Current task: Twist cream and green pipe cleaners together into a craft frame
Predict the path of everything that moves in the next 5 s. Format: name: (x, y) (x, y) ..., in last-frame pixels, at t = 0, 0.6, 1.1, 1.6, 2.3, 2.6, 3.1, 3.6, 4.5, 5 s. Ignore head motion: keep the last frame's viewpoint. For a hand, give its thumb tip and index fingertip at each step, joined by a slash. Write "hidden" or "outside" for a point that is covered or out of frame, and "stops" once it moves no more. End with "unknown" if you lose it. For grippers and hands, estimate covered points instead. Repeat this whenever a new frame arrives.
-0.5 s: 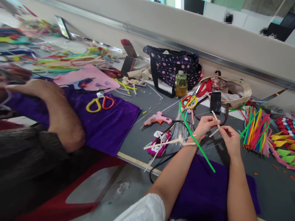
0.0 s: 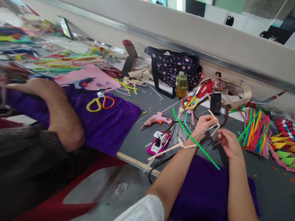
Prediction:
left hand: (219, 119)/(215, 123) (219, 120)/(216, 124) (221, 124)/(219, 128) (223, 127)/(220, 131) (219, 121)/(217, 124) (219, 119)/(217, 122) (220, 120)/(218, 124) (219, 119)/(217, 123) (221, 122)/(217, 125) (221, 123)/(217, 127)
right hand: (221, 130)/(219, 131) (222, 129)/(219, 128) (221, 130)/(218, 134) (220, 134)/(219, 137) (225, 129)/(224, 130) (221, 130)/(218, 130) (220, 130)/(221, 128) (220, 130)/(220, 127) (221, 130)/(220, 130) (220, 132)/(220, 133)

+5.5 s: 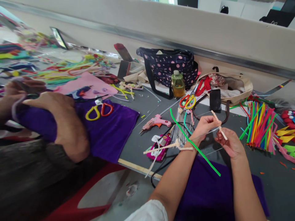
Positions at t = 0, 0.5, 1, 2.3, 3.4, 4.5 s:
cream and green pipe cleaner wire frame: (192, 144) (191, 142) (191, 142) (194, 138) (195, 140) (196, 141)
left hand: (222, 121)/(217, 127) (223, 122)/(217, 126) (223, 122)/(218, 126) (223, 121)/(219, 126) (219, 115)/(217, 121) (220, 115)/(216, 122)
right hand: (221, 130)/(220, 133) (220, 130)/(220, 132) (221, 131)/(220, 132) (222, 129)/(222, 130) (222, 126)/(217, 129) (221, 127)/(222, 125)

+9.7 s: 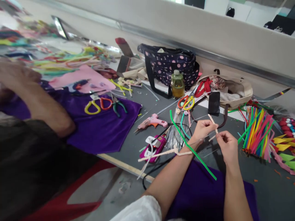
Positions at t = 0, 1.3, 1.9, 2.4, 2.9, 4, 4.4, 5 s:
left hand: (219, 125)/(213, 131) (213, 122)/(206, 128) (213, 122)/(207, 129) (215, 124)/(208, 130) (214, 124)/(209, 130) (217, 126)/(210, 132) stops
right hand: (216, 135)/(217, 137) (216, 134)/(211, 132) (215, 134)/(214, 131) (216, 135)/(216, 135) (215, 134)/(216, 134) (217, 135)/(215, 139) stops

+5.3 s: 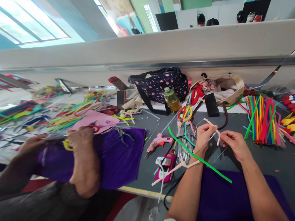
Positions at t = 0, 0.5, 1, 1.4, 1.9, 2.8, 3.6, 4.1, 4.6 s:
right hand: (220, 135)/(219, 138) (219, 136)/(220, 139) (219, 135)/(219, 133) (218, 135)/(220, 135) (222, 132)/(214, 139) (219, 134)/(219, 131) (221, 135)/(219, 132) (222, 135)/(222, 135) (219, 135)/(218, 137)

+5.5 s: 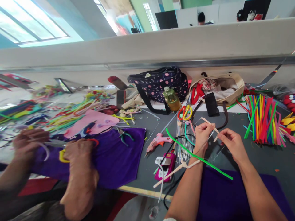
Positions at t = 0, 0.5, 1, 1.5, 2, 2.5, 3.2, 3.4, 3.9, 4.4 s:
right hand: (218, 135)/(219, 138) (216, 136)/(220, 144) (218, 135)/(214, 134) (219, 134)/(219, 133) (219, 135)/(220, 133) (222, 133)/(220, 133) (219, 135)/(218, 136) (219, 135)/(218, 137) stops

